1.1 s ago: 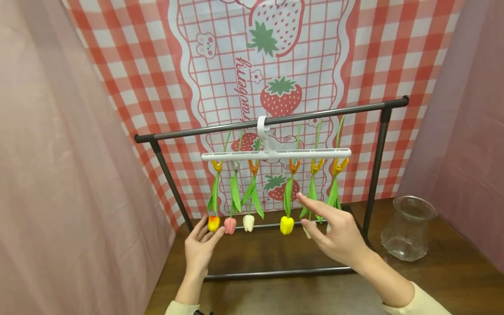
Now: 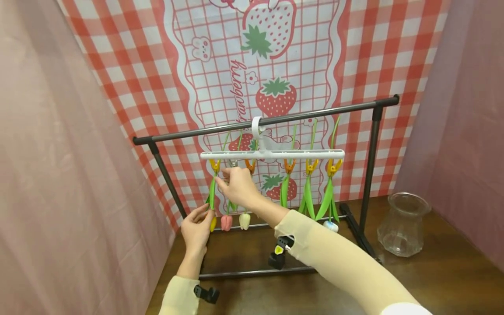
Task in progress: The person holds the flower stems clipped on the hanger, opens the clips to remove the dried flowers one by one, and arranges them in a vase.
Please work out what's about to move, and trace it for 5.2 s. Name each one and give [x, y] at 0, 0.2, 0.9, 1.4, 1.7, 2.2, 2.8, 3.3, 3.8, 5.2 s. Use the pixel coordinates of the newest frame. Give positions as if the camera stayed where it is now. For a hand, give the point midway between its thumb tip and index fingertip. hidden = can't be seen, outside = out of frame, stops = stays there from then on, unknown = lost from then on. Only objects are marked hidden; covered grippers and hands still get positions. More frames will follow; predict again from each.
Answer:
orange-yellow tulip: [212, 192] [212, 193] [213, 198] [212, 198] [209, 204] [198, 225] [178, 276] [216, 285] [243, 280] [259, 260]
left hand: [217, 206] [218, 207] [220, 211] [219, 212] [214, 217] [201, 245] [168, 297] [198, 301] [223, 288] [238, 272]
right hand: [223, 173] [221, 176] [216, 172] [217, 170] [217, 170] [217, 169] [219, 174] [221, 174] [227, 172] [312, 256]

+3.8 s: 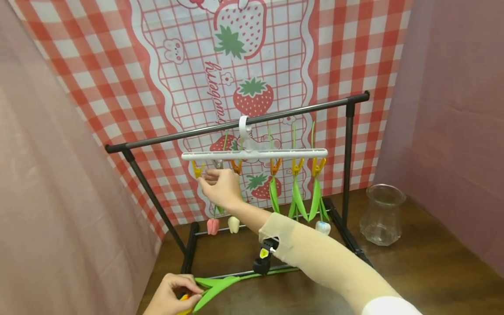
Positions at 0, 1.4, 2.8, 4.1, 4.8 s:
orange-yellow tulip: [227, 282] [238, 258] [272, 176] [380, 116] [384, 133]
pink tulip: [217, 208] [217, 208] [217, 208] [213, 190] [212, 190]
left hand: [208, 292] [221, 274] [214, 236] [222, 214] [221, 212]
right hand: [207, 175] [293, 253] [340, 217] [397, 170] [392, 174]

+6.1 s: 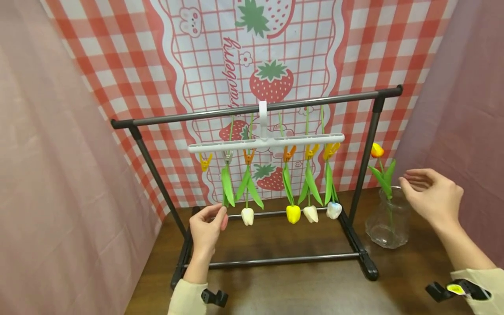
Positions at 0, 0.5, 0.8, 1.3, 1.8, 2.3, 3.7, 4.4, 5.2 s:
pink tulip: [228, 184] [226, 184] [226, 184] [226, 185] [227, 185] [227, 185] [226, 189] [227, 190] [226, 199]
left hand: [230, 205] [229, 205] [229, 206] [230, 207] [230, 207] [230, 207] [230, 210] [231, 211] [227, 219]
right hand: [406, 174] [381, 166] [361, 167] [337, 172] [316, 177] [287, 181] [234, 168] [230, 159] [228, 159]

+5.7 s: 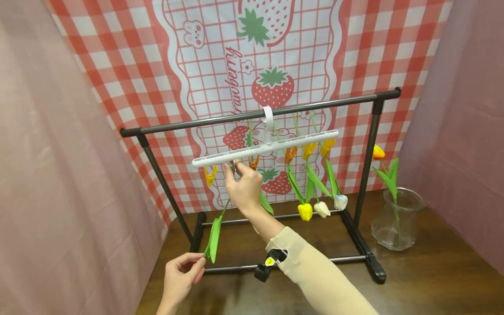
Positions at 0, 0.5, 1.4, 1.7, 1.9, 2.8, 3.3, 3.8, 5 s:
pink tulip: [216, 231] [214, 278] [247, 268] [252, 263] [257, 253] [269, 246] [281, 233] [301, 209] [371, 147]
cream white tulip: [264, 200] [264, 200] [264, 200] [264, 200] [264, 200] [264, 200] [264, 200] [264, 200] [247, 181]
left hand: [211, 257] [191, 296] [222, 273] [228, 265] [231, 258] [243, 251] [248, 243] [238, 213] [251, 204]
right hand: [231, 164] [232, 165] [245, 217] [264, 248] [274, 251] [288, 247] [300, 233] [321, 212] [389, 158]

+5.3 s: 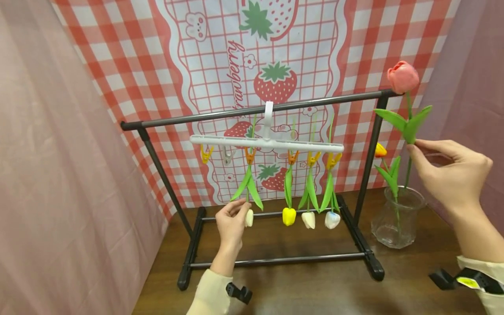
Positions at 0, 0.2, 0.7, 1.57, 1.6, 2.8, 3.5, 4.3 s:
pink tulip: hidden [407, 134] [403, 138] [403, 162] [403, 163] [398, 191] stops
right hand: [416, 145] [421, 143] [424, 148] [417, 170] [417, 171] [420, 172] [364, 164] [301, 172]

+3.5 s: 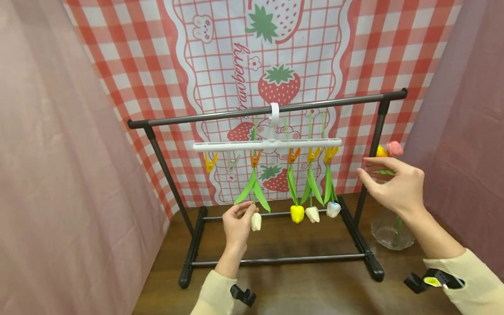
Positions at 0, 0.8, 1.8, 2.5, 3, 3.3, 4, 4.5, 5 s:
cream white tulip: [255, 180] [255, 180] [255, 180] [254, 183] [253, 187] [249, 204] [236, 252] [252, 266] [260, 263]
left hand: [259, 203] [261, 204] [261, 205] [262, 206] [261, 212] [254, 228] [231, 269] [239, 279] [244, 273]
right hand: [366, 165] [304, 172] [260, 157] [257, 155] [257, 156] [257, 156] [257, 155] [259, 158] [263, 205]

